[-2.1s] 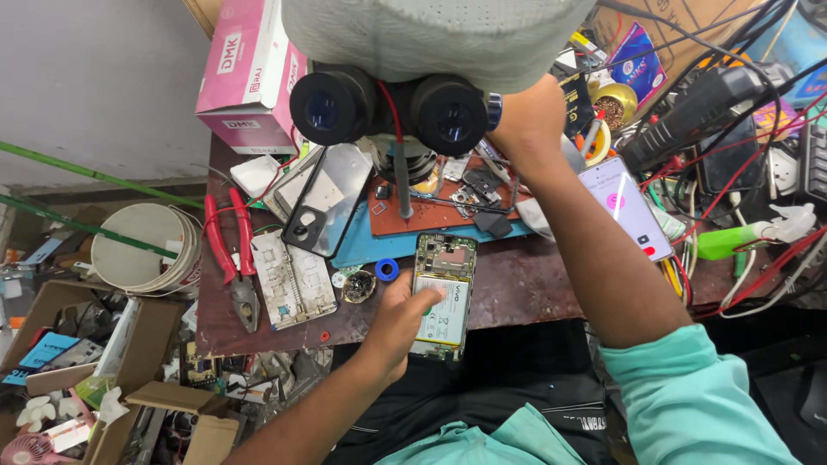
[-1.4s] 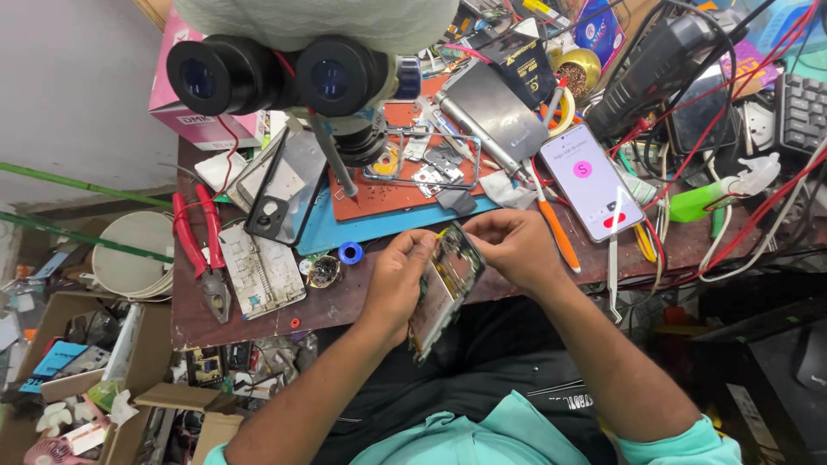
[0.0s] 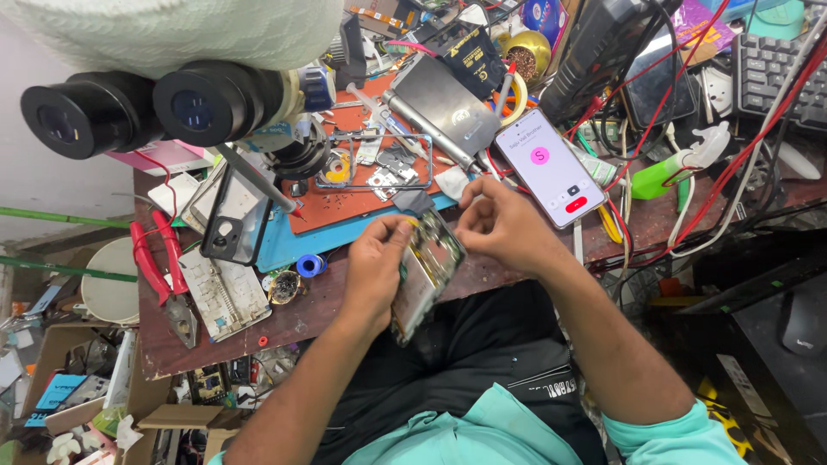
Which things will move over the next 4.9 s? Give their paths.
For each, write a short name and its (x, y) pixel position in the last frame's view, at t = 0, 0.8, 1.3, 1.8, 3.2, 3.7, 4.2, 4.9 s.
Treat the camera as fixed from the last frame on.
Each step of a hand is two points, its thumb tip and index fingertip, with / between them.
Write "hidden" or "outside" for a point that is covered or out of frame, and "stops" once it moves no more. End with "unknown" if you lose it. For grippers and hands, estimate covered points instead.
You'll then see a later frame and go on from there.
vivo smartphone with exposed battery: (425, 275) (406, 288) (426, 287) (425, 295) (400, 294) (432, 301) (405, 304) (416, 338)
orange rubber band: hidden outside hidden hidden (521, 258) (496, 300) (499, 308) (490, 309)
left hand: (408, 224)/(416, 223) (407, 260)/(417, 249) (422, 270)/(416, 248) (427, 278)/(423, 247) (402, 288)/(403, 256) (429, 315)/(424, 286) (430, 326)/(428, 315) (420, 363)/(426, 299)
right hand: (456, 236)/(464, 208) outside outside (747, 208)/(759, 194) (519, 259)/(504, 236) (499, 308)/(469, 273) (484, 336)/(479, 288) (474, 340)/(478, 291)

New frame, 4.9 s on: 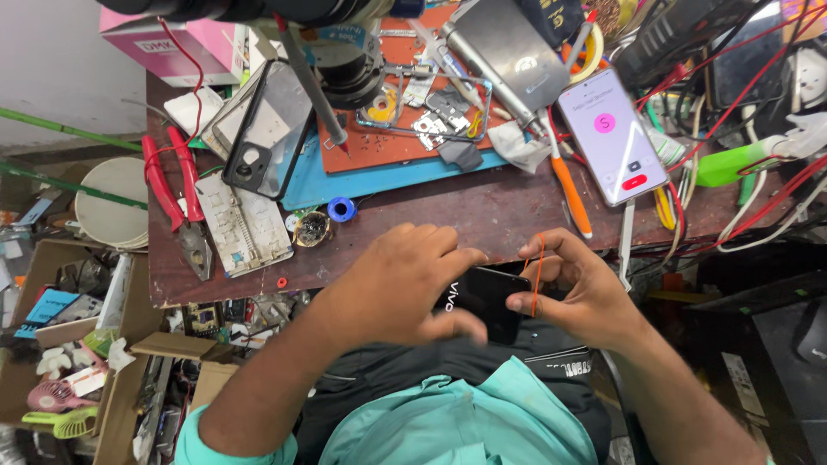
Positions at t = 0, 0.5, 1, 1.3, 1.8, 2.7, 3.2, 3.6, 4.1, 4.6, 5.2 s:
vivo smartphone with exposed battery: (459, 297) (453, 302) (456, 301) (452, 312) (436, 261) (485, 288) (475, 279) (440, 261) (477, 265) (491, 279) (458, 278)
orange rubber band: (536, 278) (529, 273) (529, 294) (526, 309) (489, 263) (544, 277) (529, 257) (537, 250) (487, 261) (510, 246) (509, 246)
left hand: (466, 321)/(479, 257) (468, 352)/(482, 260) (441, 333)/(503, 241) (439, 345)/(513, 250) (467, 294)/(465, 203) (488, 298)/(484, 254) (484, 293)/(514, 275) (428, 288)/(487, 245) (488, 298)/(482, 240) (503, 299)/(520, 281) (450, 319)/(508, 260)
right hand: (516, 307)/(526, 258) (510, 297)/(518, 252) (518, 363)/(520, 263) (519, 385)/(514, 278) (502, 337)/(522, 334) (511, 333)/(572, 334) (508, 315)/(559, 301) (626, 266)/(661, 278) (481, 324)/(505, 297) (508, 329)/(541, 289) (630, 246)/(616, 276)

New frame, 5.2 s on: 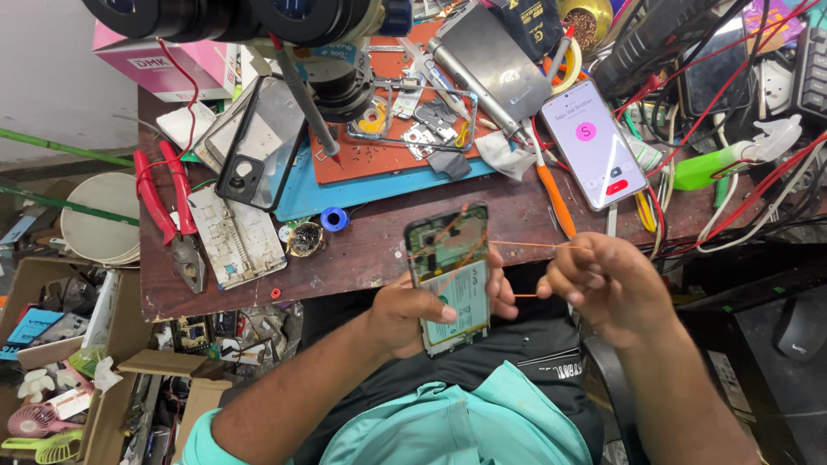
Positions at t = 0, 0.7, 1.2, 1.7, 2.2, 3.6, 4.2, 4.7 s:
vivo smartphone with exposed battery: (450, 279) (384, 259) (416, 250) (493, 223) (488, 233) (469, 243) stops
orange rubber band: (498, 248) (393, 254) (446, 233) (491, 215) (488, 228) (469, 246) stops
left hand: (442, 319)/(497, 261) (395, 257)/(377, 212) (396, 237)/(402, 201) (470, 231)/(468, 185) (459, 247)/(462, 209) (441, 225)/(433, 183) stops
right hand: (612, 245)/(600, 274) (441, 372)/(458, 307) (480, 324)/(492, 288) (529, 266)/(511, 230) (489, 273)/(491, 231) (491, 278)/(482, 238) (482, 287)/(480, 237) (485, 284)/(480, 236)

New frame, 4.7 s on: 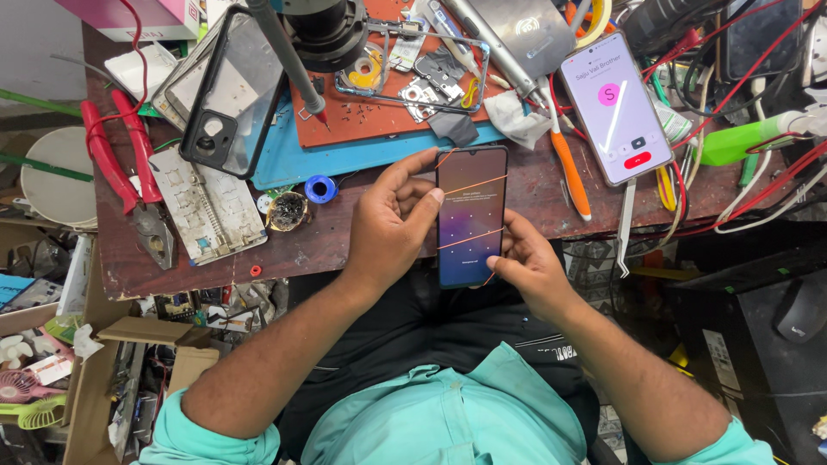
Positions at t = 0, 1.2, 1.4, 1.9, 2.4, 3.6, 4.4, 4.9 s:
vivo smartphone with exposed battery: (470, 217) (474, 215) (473, 217) (468, 215) (469, 219) outside stops
left hand: (438, 196)/(435, 154) (439, 194)/(439, 154) (437, 197)/(437, 157) (431, 190)/(432, 150) (485, 250)/(431, 152) (468, 26)/outside (463, 117)/(475, 82) (392, 180)/(371, 128)
right hand: (486, 262)/(482, 210) (462, 291)/(487, 199) (462, 293)/(487, 199) (473, 290)/(481, 203) (479, 295)/(486, 216) (509, 247)/(520, 218) (636, 176)/(648, 154) (419, 225)/(408, 163)

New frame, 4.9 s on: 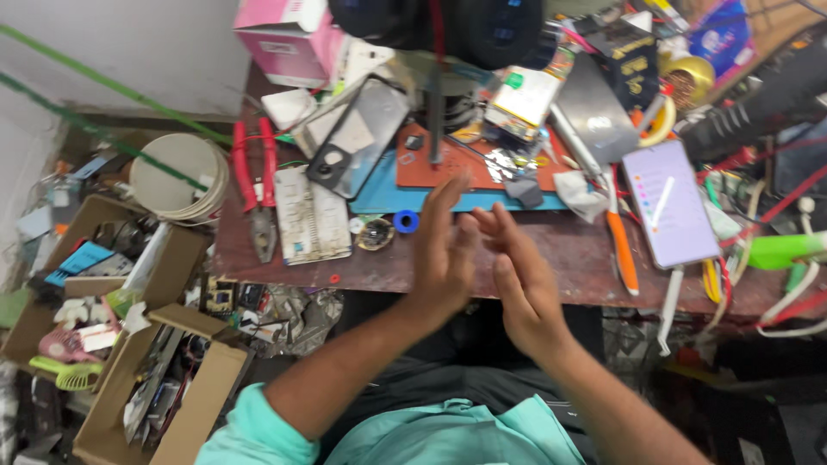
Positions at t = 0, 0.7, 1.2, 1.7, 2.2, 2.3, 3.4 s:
dark grey phone back cover: (594, 110) (594, 110) (594, 110) (594, 110) (594, 110) (594, 110) (752, 41)
left hand: (476, 228)/(466, 183) (595, 355)/(607, 231) (624, 380)/(615, 228) (590, 378)/(600, 244) (518, 257)/(527, 227) (514, 246)/(523, 223) (513, 237)/(528, 218)
right hand: (494, 269)/(491, 217) (652, 225)/(625, 157) (654, 226)/(659, 166) (662, 236)/(613, 169) (594, 216)/(595, 192) (574, 218)/(579, 199) (760, 63)/(778, 46)

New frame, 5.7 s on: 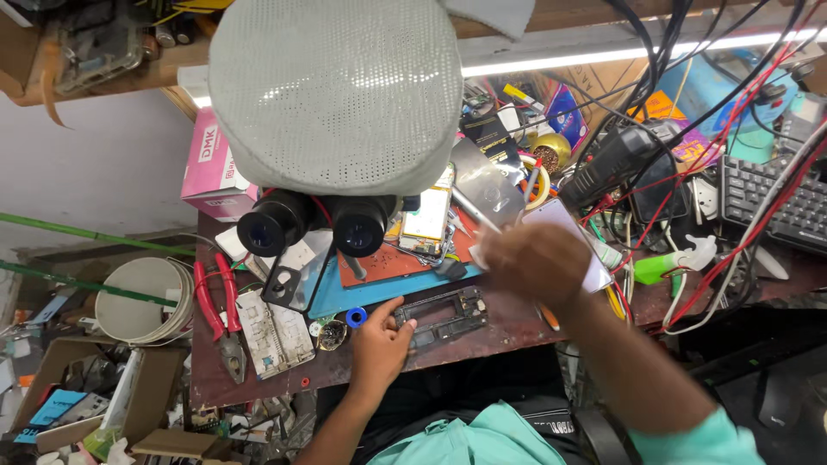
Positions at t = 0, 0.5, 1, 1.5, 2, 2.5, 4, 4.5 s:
dark metal circuit board holder: (441, 318) (443, 319) (433, 318) (413, 332) stops
phone screen assembly with copper back and blue board: hidden hidden (645, 120) (460, 317) (426, 338) (419, 336) (397, 335) (390, 343)
silver phone housing frame: hidden hidden hidden (464, 318) (457, 336) (465, 324) (496, 329) (445, 330)
left hand: (415, 322)/(403, 298) (435, 334)/(399, 299) (435, 337)/(404, 303) (460, 352)/(422, 305) (434, 357)/(421, 313) (412, 349)/(423, 319) (419, 344)/(411, 327) (416, 348)/(409, 337)
right hand: (484, 227)/(499, 234) (503, 56)/(512, 40) (648, 157)/(654, 131) (459, 355)/(465, 322) (471, 358)/(458, 328) (465, 364)/(470, 320) (489, 338)/(501, 301) (444, 353)/(439, 309)

